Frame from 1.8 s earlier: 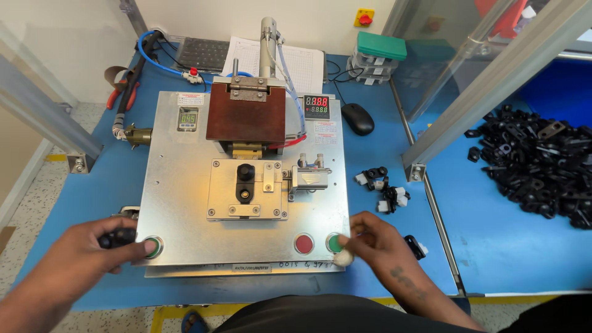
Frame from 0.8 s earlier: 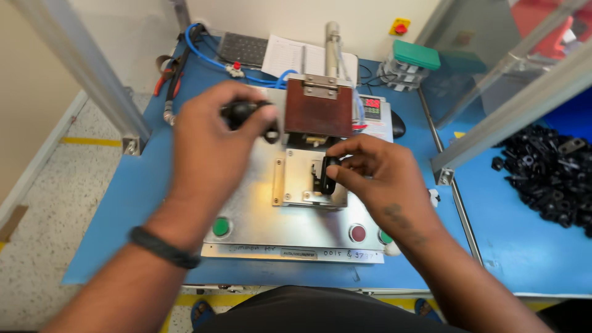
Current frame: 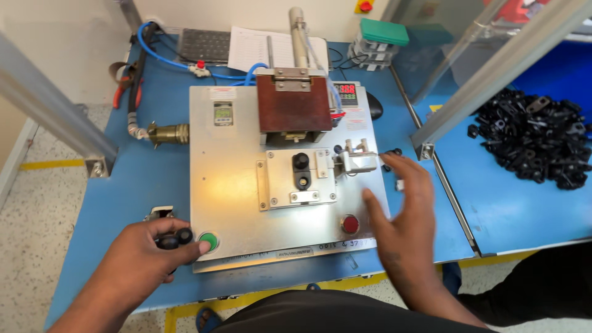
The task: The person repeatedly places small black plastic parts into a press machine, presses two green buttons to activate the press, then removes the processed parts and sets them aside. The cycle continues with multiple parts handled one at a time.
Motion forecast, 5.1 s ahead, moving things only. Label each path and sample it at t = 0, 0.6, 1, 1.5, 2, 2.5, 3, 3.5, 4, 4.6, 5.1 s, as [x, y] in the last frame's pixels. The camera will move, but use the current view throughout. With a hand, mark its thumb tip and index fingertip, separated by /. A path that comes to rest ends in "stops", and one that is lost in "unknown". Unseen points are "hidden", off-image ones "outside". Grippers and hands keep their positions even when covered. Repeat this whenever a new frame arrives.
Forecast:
handful of black plastic parts: [173, 240] [164, 242] [158, 259] [172, 252] [183, 241] [183, 238] [165, 242] [139, 237] [246, 164] [158, 180] [179, 238]
black plastic part: [302, 171] [302, 171] [302, 176] [301, 172] [301, 170] [301, 171] [301, 171] [301, 171] [299, 171] [187, 190] hidden
black plastic part: hidden hidden hidden hidden hidden hidden hidden hidden [410, 170] [312, 171] [315, 171]
left hand: [206, 246]/[194, 243] [198, 243]/[181, 247] [183, 240]/[182, 248] [201, 242]/[197, 246] [218, 240]/[205, 246] [223, 244]/[201, 252] [202, 245]/[183, 249] [181, 243]/[160, 247] [279, 170]/[262, 154] [200, 173]/[190, 168] [218, 237]/[201, 234]
right hand: [359, 196]/[376, 167] [366, 217]/[372, 213] [302, 181]/[303, 162] [311, 172]/[307, 166] [315, 168]/[311, 165] [341, 177]/[338, 166] [372, 219]/[373, 221] [374, 200]/[376, 193] [419, 168]/[417, 160] [309, 171]/[307, 155] [316, 175]/[318, 147]

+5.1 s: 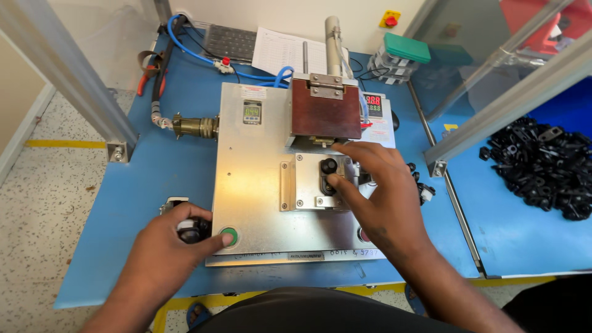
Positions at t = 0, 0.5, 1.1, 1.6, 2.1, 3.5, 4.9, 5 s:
handful of black plastic parts: [192, 230] [181, 230] outside hidden hidden hidden hidden hidden
black plastic part: [328, 177] [310, 179] [319, 174] [333, 174] [333, 177] [286, 178] [196, 241] [195, 238]
black plastic part: hidden hidden hidden hidden hidden [400, 197] [329, 176] [327, 175]
left hand: [231, 233]/[214, 229] [222, 241]/[201, 233] outside unknown
right hand: [337, 181]/[342, 154] [381, 230]/[383, 230] [327, 188]/[330, 172] [336, 180]/[335, 174] [339, 166]/[336, 164] [409, 198]/[409, 194] [326, 173]/[323, 155] [331, 177]/[327, 154]

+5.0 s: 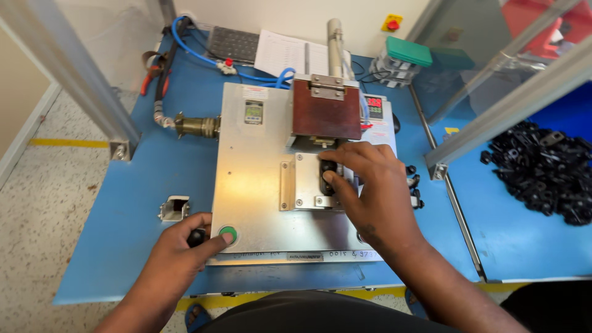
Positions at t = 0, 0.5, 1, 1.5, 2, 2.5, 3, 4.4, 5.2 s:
black plastic part: [195, 238] [179, 235] [183, 241] [206, 239] [215, 240] [207, 239] [186, 237] [261, 170] [176, 183]
black plastic part: [327, 177] [314, 179] [314, 179] [331, 180] [334, 180] [331, 176] [331, 176] [331, 176] [197, 187]
black plastic part: hidden hidden hidden hidden hidden hidden hidden [410, 206] [330, 176]
left hand: [232, 232]/[225, 234] [221, 234]/[210, 235] [229, 246]/[211, 228] [247, 247]/[228, 227] [253, 252]/[236, 231] [244, 239]/[233, 235] [226, 233]/[221, 233] [305, 181]/[292, 158] [207, 174]/[200, 170]
right hand: [331, 178]/[328, 155] [383, 233]/[383, 230] [382, 205]/[397, 182] [325, 184]/[330, 172] [347, 182]/[340, 171] [362, 186]/[361, 173] [386, 233]/[385, 232] [413, 212]/[415, 205] [329, 173]/[328, 156]

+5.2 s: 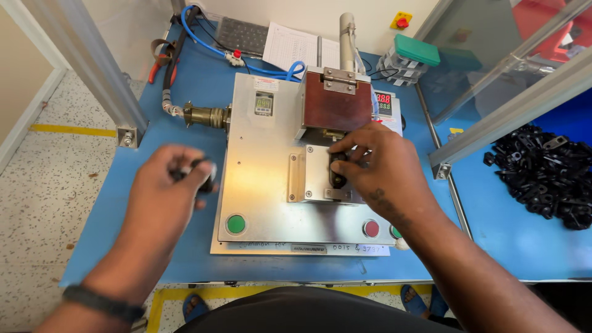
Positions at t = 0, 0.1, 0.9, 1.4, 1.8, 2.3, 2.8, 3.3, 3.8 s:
black plastic part: [181, 172] [175, 198] [184, 218] [175, 244] [167, 239] [197, 219] [204, 223] [191, 224] [158, 220]
black plastic part: [205, 176] [196, 200] hidden hidden hidden hidden hidden hidden hidden
left hand: [214, 164]/[207, 160] [210, 192]/[201, 188] [225, 225]/[211, 219] [188, 209]/[203, 205] [186, 199]/[192, 204] [221, 205]/[229, 206] [247, 225]/[238, 227] [232, 227]/[220, 224] [205, 226]/[193, 219]
right hand: [337, 168]/[336, 150] [334, 169]/[334, 151] [381, 231]/[383, 230] [357, 187]/[371, 157] [334, 177]/[339, 161] [359, 171]/[354, 158] [359, 173]/[352, 163] [391, 230]/[388, 232] [368, 233]/[372, 234]

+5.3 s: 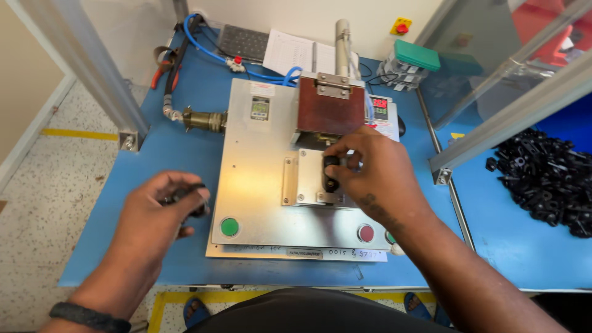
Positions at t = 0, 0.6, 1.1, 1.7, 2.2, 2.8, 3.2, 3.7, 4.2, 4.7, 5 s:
black plastic part: [172, 198] [193, 215] [183, 216] [172, 243] [196, 223] [199, 223] [184, 222] [155, 220] [163, 200] [298, 158] [302, 166]
black plastic part: hidden hidden [409, 200] [409, 200] [409, 200] [409, 200] [409, 200] [409, 200] [395, 199] [424, 187] [356, 169]
left hand: [210, 191]/[205, 185] [231, 227]/[217, 217] [222, 222]/[210, 215] [192, 211]/[192, 213] [230, 219]/[224, 223] [238, 229]/[217, 229] [225, 232]/[204, 229] [200, 228]/[180, 223] [208, 197]/[194, 193] [314, 171]/[306, 154] [324, 168]/[318, 154]
right hand: [328, 172]/[328, 154] [390, 220]/[398, 211] [385, 228]/[392, 223] [331, 179]/[332, 167] [344, 166]/[340, 162] [374, 188]/[377, 176] [385, 238]/[386, 236] [367, 235]/[369, 232] [391, 196]/[395, 193] [428, 184]/[421, 177] [356, 160]/[357, 147]

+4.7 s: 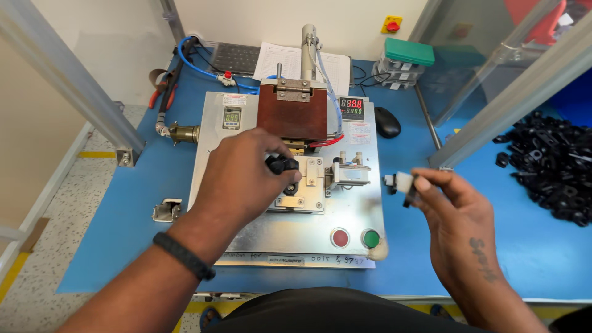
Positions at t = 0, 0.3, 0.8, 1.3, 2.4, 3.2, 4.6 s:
black plastic part: [277, 165] [278, 172] [293, 176] [286, 155] hidden hidden hidden
black plastic part: [290, 183] [295, 181] [304, 181] [306, 183] hidden hidden hidden
black plastic part: [408, 188] [319, 172] [370, 213] [366, 284] [329, 178] [329, 185] [291, 179]
left hand: [294, 176]/[285, 160] [300, 173]/[293, 159] [303, 182]/[294, 162] [307, 169]/[299, 151] outside [235, 240]/[236, 238] [202, 234]/[206, 227]
right hand: [417, 184]/[412, 177] [327, 163]/[330, 150] [361, 208]/[367, 206] [358, 270]/[358, 242] [318, 172]/[325, 161] [310, 179]/[313, 166] [367, 236]/[374, 237]

